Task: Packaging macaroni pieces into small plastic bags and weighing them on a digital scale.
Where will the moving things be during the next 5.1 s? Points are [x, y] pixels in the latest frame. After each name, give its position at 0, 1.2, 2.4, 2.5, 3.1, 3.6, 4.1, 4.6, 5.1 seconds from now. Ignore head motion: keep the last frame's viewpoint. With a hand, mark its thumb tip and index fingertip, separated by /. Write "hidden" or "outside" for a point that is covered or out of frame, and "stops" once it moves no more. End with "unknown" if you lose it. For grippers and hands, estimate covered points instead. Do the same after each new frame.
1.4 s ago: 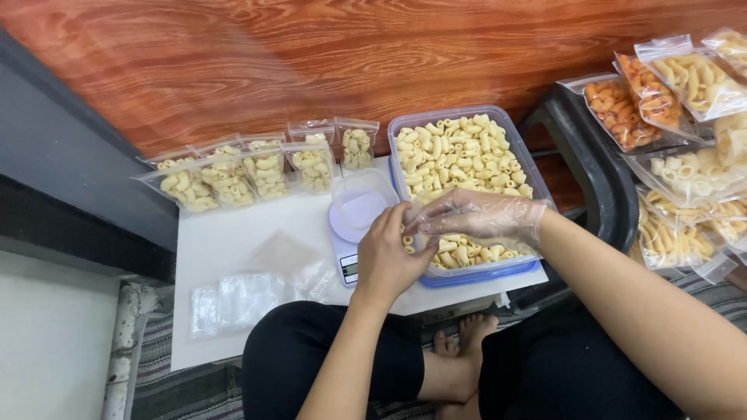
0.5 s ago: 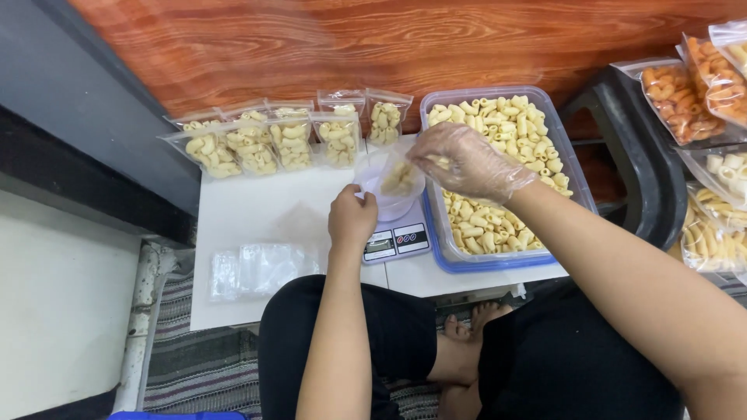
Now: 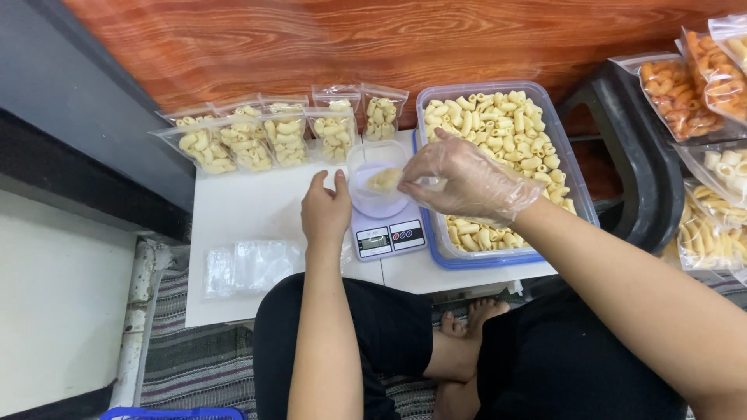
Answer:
small zip bag of macaroni: [388, 180] [391, 180] [433, 214] [435, 216] [462, 212] [457, 208] [446, 208] [452, 213] [449, 216]
left hand: [340, 174]/[326, 177] [367, 204]/[349, 173] [466, 228]/[426, 181] [464, 231]/[427, 183] [480, 232]/[451, 183] [480, 225]/[444, 174] [478, 219]/[429, 173] [483, 233]/[441, 178] [469, 239]/[442, 183]
right hand: [408, 191]/[407, 190] [421, 173]/[411, 168] [478, 204]/[488, 206] [487, 189]/[486, 192] [485, 192]/[476, 186] [485, 187]/[487, 181] [469, 181]/[468, 179] [472, 194]/[467, 175] [489, 209]/[477, 193]

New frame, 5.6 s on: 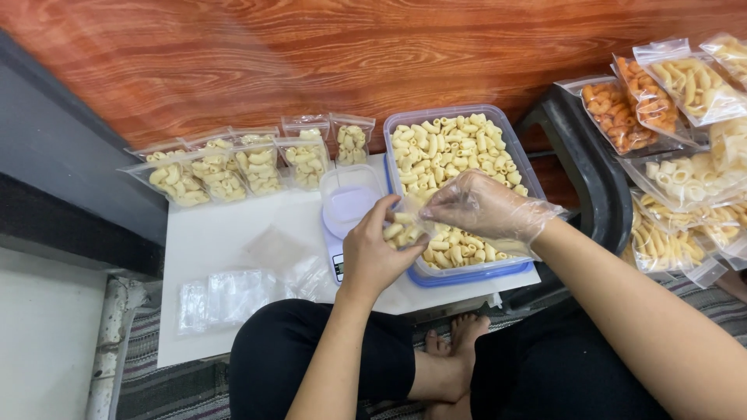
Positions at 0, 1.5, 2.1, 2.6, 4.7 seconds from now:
small zip bag of macaroni: [404, 228] [392, 263] [402, 238] [374, 157] [358, 198]
left hand: [428, 242]/[399, 198] [422, 258]/[411, 232] [418, 234]/[414, 228] [314, 186]/[285, 172] [381, 409]/[376, 384]
right hand: [431, 218]/[428, 225] [428, 236]/[423, 244] [414, 201]/[416, 197] [410, 147]/[407, 142] [394, 214]/[361, 183]

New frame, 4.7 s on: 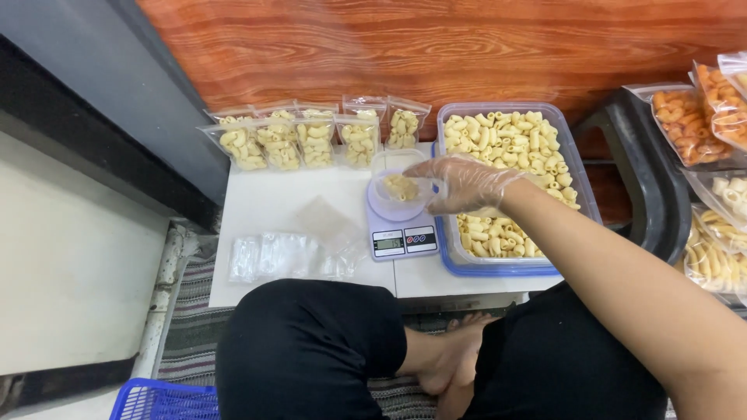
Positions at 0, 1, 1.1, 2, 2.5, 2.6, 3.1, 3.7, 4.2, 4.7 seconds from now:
small zip bag of macaroni: [402, 188] [407, 173] [407, 168] [395, 151] [400, 149] [409, 149] [403, 147] [390, 170] [384, 168] [379, 179]
empty clear zip bag: [328, 225] [328, 225] [328, 225] [322, 228] [330, 243] stops
left hand: [396, 403]/[394, 378] [356, 310]/[381, 302] [293, 296]/[273, 263] [311, 264]/[307, 210] [331, 238]/[316, 180] [359, 193]/[348, 129] [437, 161]/[420, 122] [422, 173]/[414, 144] [409, 171]/[405, 149] [401, 188]/[402, 171]
right hand: [434, 207]/[406, 174] [426, 175]/[417, 160] [422, 170]/[417, 151] [414, 157]/[406, 141] [412, 148]/[407, 126] [419, 147]/[414, 121] [424, 129]/[435, 90] [420, 155]/[414, 148] [425, 162]/[408, 142] [423, 171]/[408, 156]

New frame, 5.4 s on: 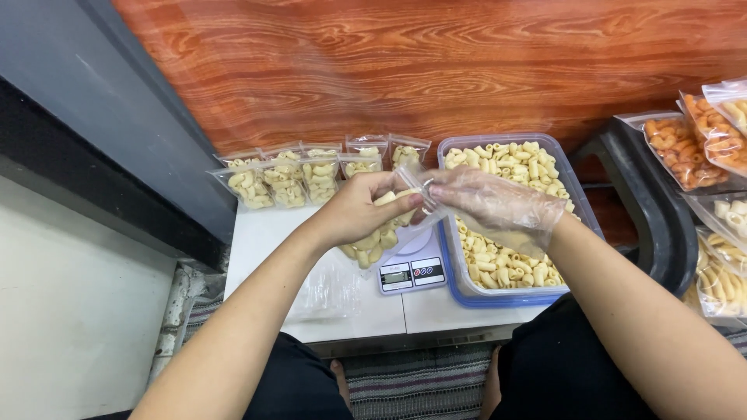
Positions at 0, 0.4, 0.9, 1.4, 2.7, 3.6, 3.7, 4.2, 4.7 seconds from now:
small zip bag of macaroni: [383, 219] [386, 216] [385, 220] [378, 224] [377, 226] [373, 252] [373, 256] [371, 253] [373, 244]
left hand: [417, 201]/[415, 203] [412, 187]/[409, 196] [411, 220]/[411, 199] [387, 227]/[408, 189] [400, 234]/[404, 204] [403, 261]/[402, 236] [403, 269]/[402, 244] [410, 264]/[407, 238] [413, 255]/[407, 234]
right hand: [427, 185]/[426, 228] [429, 179]/[415, 195] [425, 197]/[415, 216] [419, 201]/[410, 211] [433, 192]/[419, 188] [430, 230]/[408, 238] [431, 239]/[407, 246] [423, 243]/[419, 254] [429, 231]/[425, 238]

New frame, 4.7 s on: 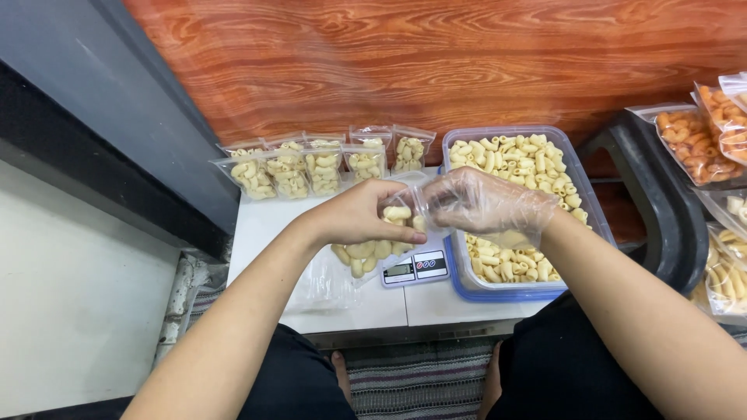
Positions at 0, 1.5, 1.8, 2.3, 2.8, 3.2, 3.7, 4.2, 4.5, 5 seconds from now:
small zip bag of macaroni: [379, 233] [393, 212] [387, 221] [395, 220] [400, 201] [418, 162] [409, 208] [412, 212] [406, 209] [400, 207]
left hand: [420, 245]/[414, 224] [418, 187]/[415, 178] [413, 178]/[413, 188] [407, 169]/[409, 193] [421, 222]/[415, 217] [396, 194]/[375, 144] [354, 215]/[341, 185] [357, 227]/[337, 188] [355, 232]/[335, 194] [338, 209]/[327, 206]
right hand: [437, 222]/[433, 229] [425, 187]/[423, 155] [432, 199]/[433, 204] [419, 192]/[434, 212] [429, 173]/[436, 189] [449, 144]/[442, 135] [433, 196]/[429, 187] [436, 184]/[434, 179] [434, 190]/[433, 184] [430, 246]/[410, 206]

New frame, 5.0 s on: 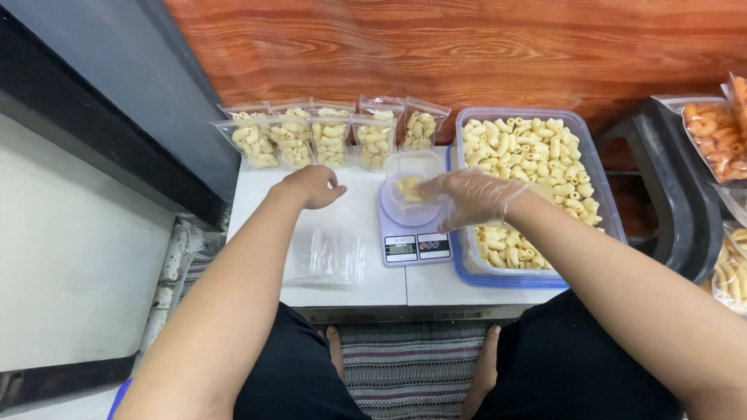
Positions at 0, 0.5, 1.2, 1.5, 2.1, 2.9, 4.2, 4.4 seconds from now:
small zip bag of macaroni: [410, 189] [413, 195] [431, 125] [416, 141] [410, 147] [409, 142] [412, 155] [412, 155]
empty clear zip bag: [340, 252] [340, 252] [340, 252] [340, 252] [340, 252] [333, 257] [354, 220] [405, 220]
left hand: [345, 189]/[333, 186] [391, 191]/[384, 197] [361, 197]/[340, 200] [340, 207]/[325, 208] [342, 212]/[328, 208] [327, 265]/[323, 224] [345, 252]/[353, 187] [397, 257]/[402, 188]
right hand: [439, 230]/[420, 189] [434, 201]/[426, 195] [446, 108]/[445, 102] [429, 126]/[424, 123] [424, 130]/[423, 126] [439, 128]/[437, 115] [438, 187]/[430, 184] [425, 233]/[418, 217]

